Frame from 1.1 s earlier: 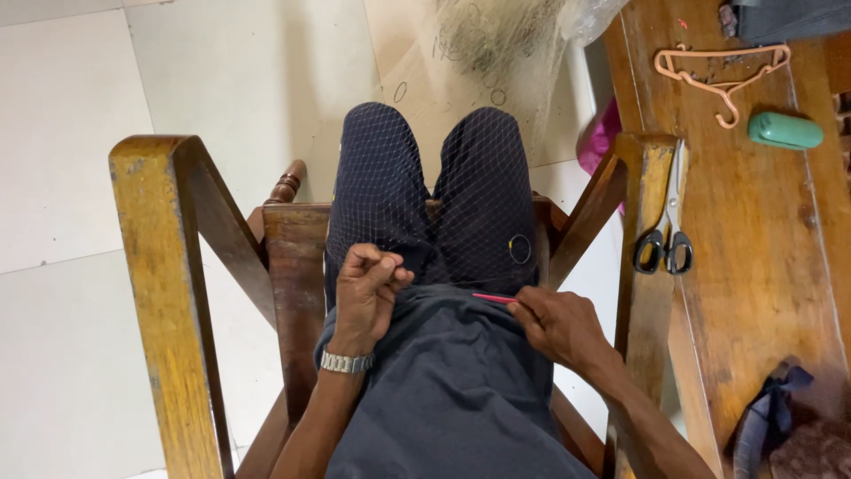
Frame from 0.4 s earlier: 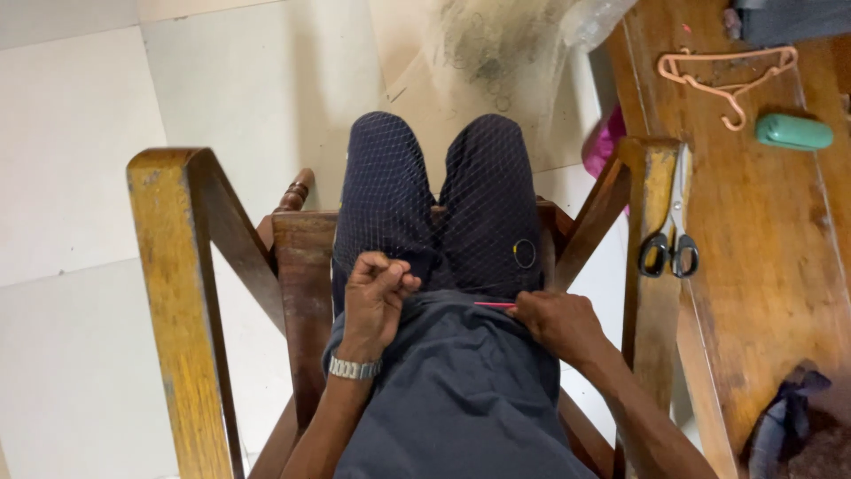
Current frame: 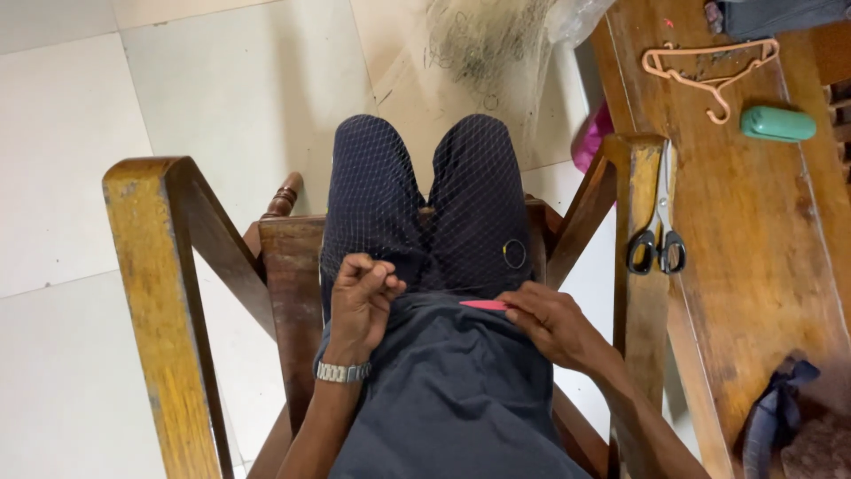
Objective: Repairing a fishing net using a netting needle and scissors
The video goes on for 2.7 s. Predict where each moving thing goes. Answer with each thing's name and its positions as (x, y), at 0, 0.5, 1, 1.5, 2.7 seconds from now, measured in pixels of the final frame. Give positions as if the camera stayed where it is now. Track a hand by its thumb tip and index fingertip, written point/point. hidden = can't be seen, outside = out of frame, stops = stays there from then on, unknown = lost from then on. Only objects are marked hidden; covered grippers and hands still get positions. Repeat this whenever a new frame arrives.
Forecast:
pink netting needle: (495, 306) (496, 289) (500, 294) (499, 282) (444, 218)
fine mesh fishing net: (439, 186) (438, 183) (440, 184) (434, 184) (413, 173)
right hand: (507, 308)/(495, 306) (511, 302)/(514, 308) (504, 303)/(513, 309) (499, 294)/(516, 306) (474, 218)/(466, 209)

